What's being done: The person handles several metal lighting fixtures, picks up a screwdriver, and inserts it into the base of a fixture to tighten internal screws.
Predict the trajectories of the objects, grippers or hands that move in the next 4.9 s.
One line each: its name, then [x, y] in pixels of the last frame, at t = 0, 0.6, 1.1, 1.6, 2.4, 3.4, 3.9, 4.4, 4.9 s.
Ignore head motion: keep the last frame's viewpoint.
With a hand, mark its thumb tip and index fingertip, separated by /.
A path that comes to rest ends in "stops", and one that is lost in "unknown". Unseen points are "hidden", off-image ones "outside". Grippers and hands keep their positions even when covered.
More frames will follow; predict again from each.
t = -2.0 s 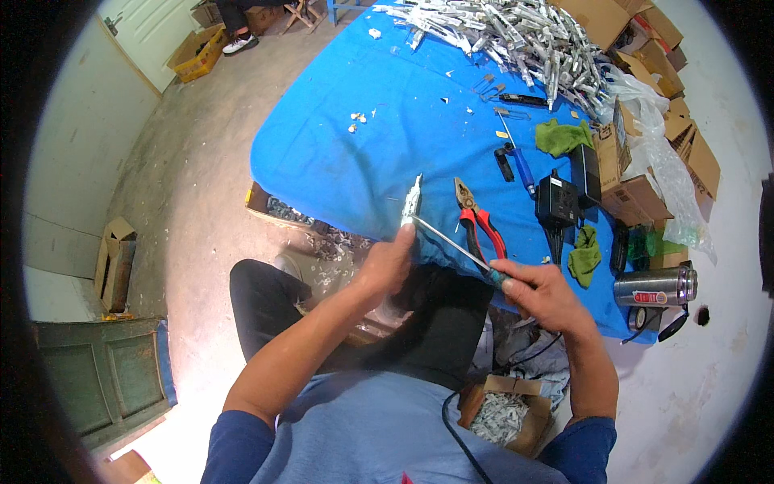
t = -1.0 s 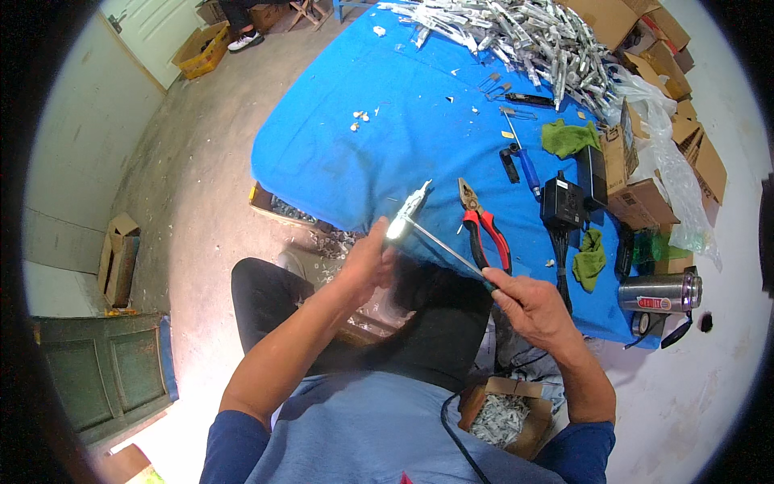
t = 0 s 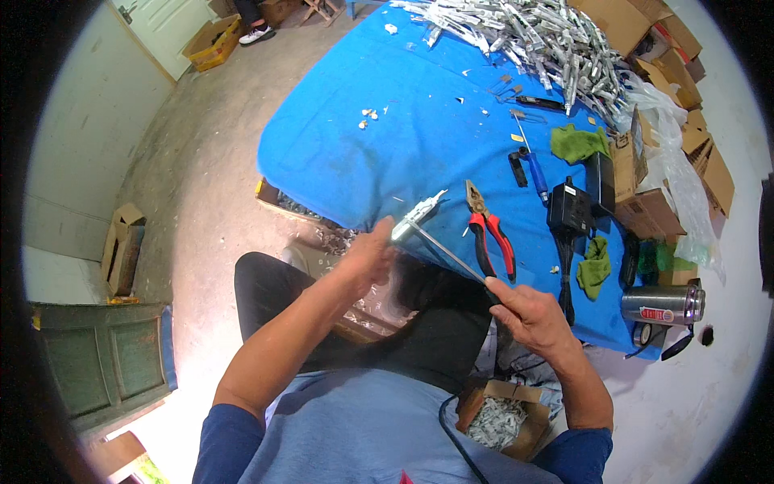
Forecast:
teal-handled screwdriver: [469, 270] [467, 279] [466, 273] [470, 273] [465, 225] [431, 256] [379, 301] [441, 177] [462, 300]
slim silver metal fixture: [410, 220] [408, 222] [411, 221] [408, 221] [429, 241] [418, 294] [411, 328] [389, 267] [393, 237]
left hand: [391, 216]/[378, 250] [391, 216]/[376, 250] [391, 212]/[377, 248] [390, 214]/[378, 248] [408, 232]/[395, 273] [365, 270]/[373, 314] [388, 296]/[390, 314] [372, 266]/[372, 297] [377, 237]/[381, 266]
right hand: [496, 310]/[491, 281] [494, 304]/[485, 285] [491, 313]/[487, 286] [501, 297]/[487, 283] [445, 278]/[452, 267] [432, 308]/[430, 286] [429, 337]/[417, 314] [448, 233]/[450, 219] [490, 350]/[492, 312]

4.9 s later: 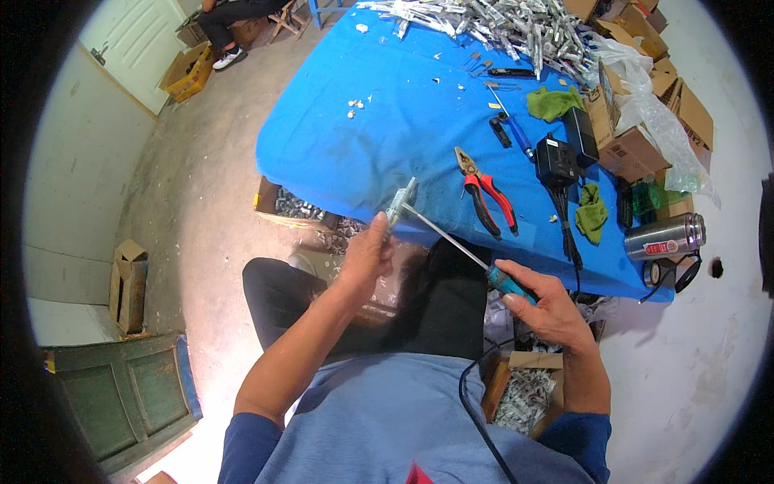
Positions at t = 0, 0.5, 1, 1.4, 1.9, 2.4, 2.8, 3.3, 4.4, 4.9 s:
teal-handled screwdriver: [472, 255] [468, 255] [474, 248] [477, 233] [476, 233] [493, 247] [490, 252] [485, 252] [489, 237] [478, 244]
slim silver metal fixture: [395, 211] [399, 210] [404, 203] [401, 199] [400, 195] [420, 209] [420, 207] [414, 208] [407, 210] [400, 208]
left hand: [381, 212]/[388, 241] [386, 216]/[391, 243] [398, 210]/[396, 242] [398, 205]/[408, 240] [402, 204]/[395, 238] [417, 212]/[408, 248] [414, 215]/[416, 253] [414, 219]/[414, 249] [415, 220]/[400, 250] [410, 219]/[400, 247]
right hand: [508, 298]/[502, 263] [505, 295]/[496, 264] [513, 280]/[502, 253] [515, 265]/[503, 240] [514, 259]/[499, 239] [533, 277]/[519, 256] [530, 286]/[518, 263] [526, 284]/[513, 262] [527, 259]/[512, 242] [517, 272]/[504, 249]

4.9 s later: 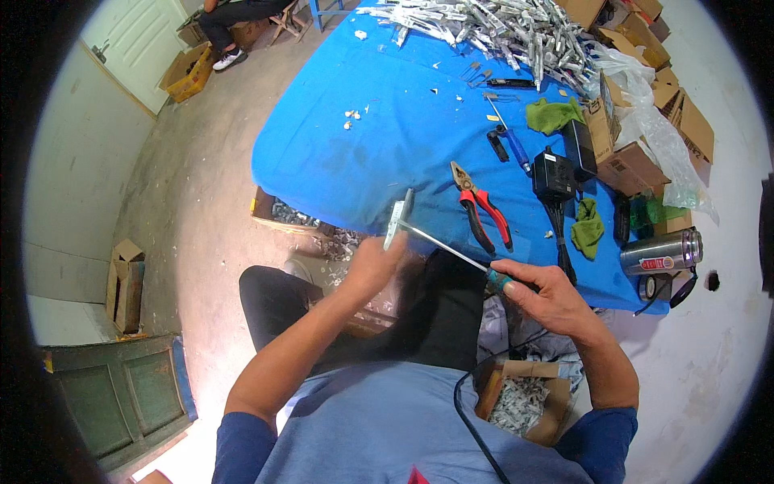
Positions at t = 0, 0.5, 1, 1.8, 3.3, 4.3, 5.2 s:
teal-handled screwdriver: [472, 261] [482, 252] [476, 248] [483, 238] [474, 255] [475, 254] [468, 256]
left hand: [405, 233]/[395, 260] [410, 228]/[396, 255] [408, 226]/[399, 253] [408, 230]/[395, 258] [403, 246]/[392, 263] stops
right hand: [510, 290]/[498, 267] [520, 274]/[503, 255] [514, 270]/[500, 252] [523, 255]/[505, 240] [510, 284]/[497, 260] [512, 278]/[498, 258] [504, 272]/[489, 260]

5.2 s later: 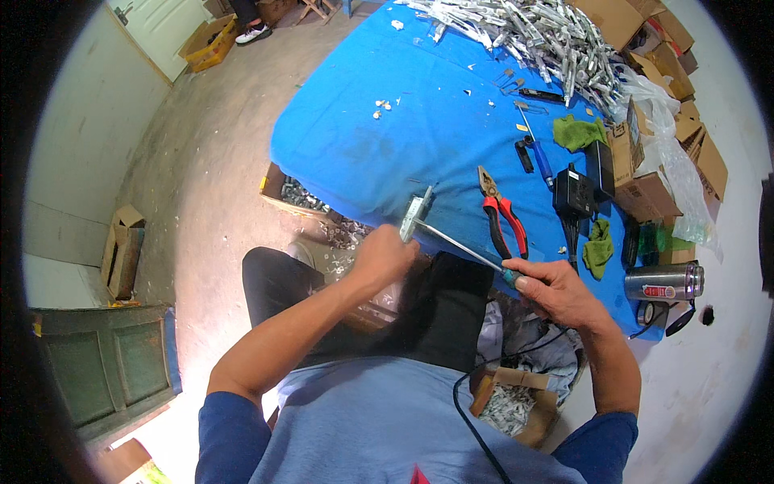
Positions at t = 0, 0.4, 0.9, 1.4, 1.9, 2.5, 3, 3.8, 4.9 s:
teal-handled screwdriver: [486, 261] [476, 272] [480, 267] [474, 271] [486, 263] [491, 252] [489, 254] [493, 239] [480, 263]
left hand: [415, 244]/[397, 253] [413, 238]/[397, 248] [414, 242]/[399, 248] [419, 238]/[402, 244] [432, 236]/[421, 249] [430, 230]/[417, 243] [428, 232]/[422, 249] [417, 243]/[404, 256] [425, 229]/[409, 246]
right hand: [520, 282]/[506, 268] [500, 304]/[492, 282] [517, 303]/[504, 277] [500, 313]/[495, 283] [516, 300]/[505, 274] [523, 279]/[509, 258] [517, 285]/[509, 258] [529, 255]/[513, 239] [508, 291]/[497, 270]

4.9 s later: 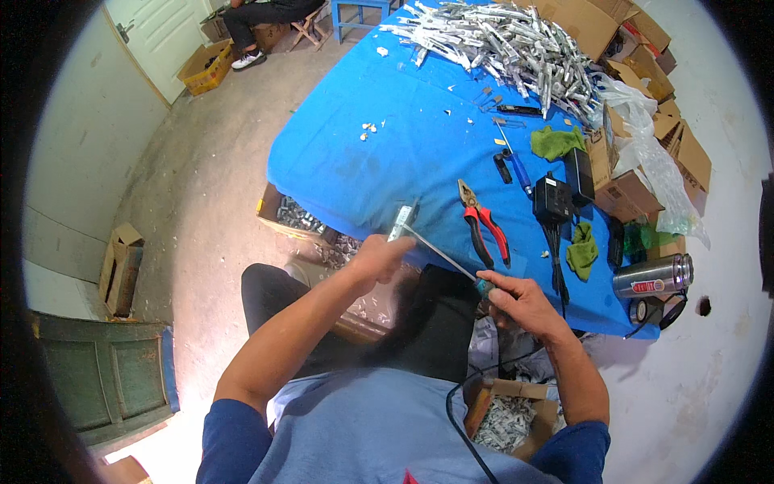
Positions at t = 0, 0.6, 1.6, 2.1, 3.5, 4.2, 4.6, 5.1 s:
right hand: [491, 295]/[480, 277] [503, 292]/[488, 271] [495, 283]/[485, 262] [503, 281]/[493, 258] [483, 305]/[476, 283] [484, 305]/[477, 275] [472, 312]/[466, 282] [483, 301]/[473, 275]

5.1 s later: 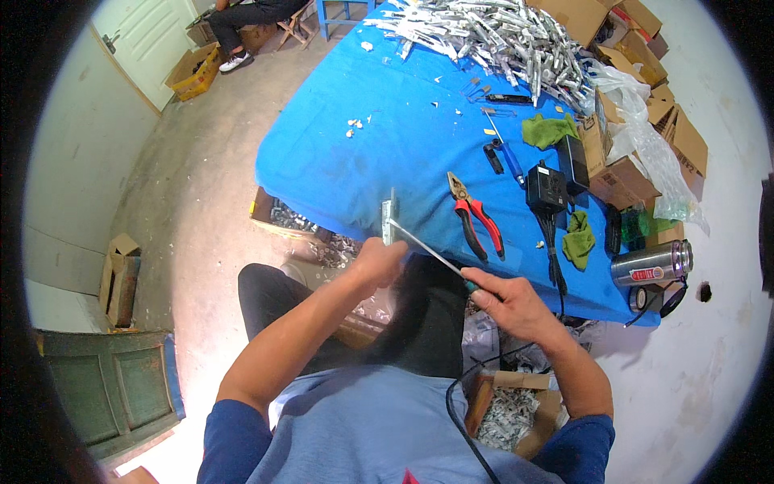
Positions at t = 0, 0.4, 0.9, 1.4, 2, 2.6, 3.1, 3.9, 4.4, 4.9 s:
teal-handled screwdriver: [452, 267] [458, 257] [456, 259] [456, 258] [447, 232] [466, 261] [468, 272] [472, 261] [469, 265] [470, 267]
slim silver metal fixture: [388, 221] [391, 224] [395, 221] [407, 217] [404, 227] stops
right hand: [480, 296]/[469, 270] [496, 284]/[481, 258] [486, 288]/[477, 266] [468, 294]/[465, 265] [466, 265]/[460, 244] [493, 290]/[482, 273] [496, 288]/[481, 278] [501, 284]/[493, 264] [492, 293]/[488, 273] [497, 299]/[496, 266]

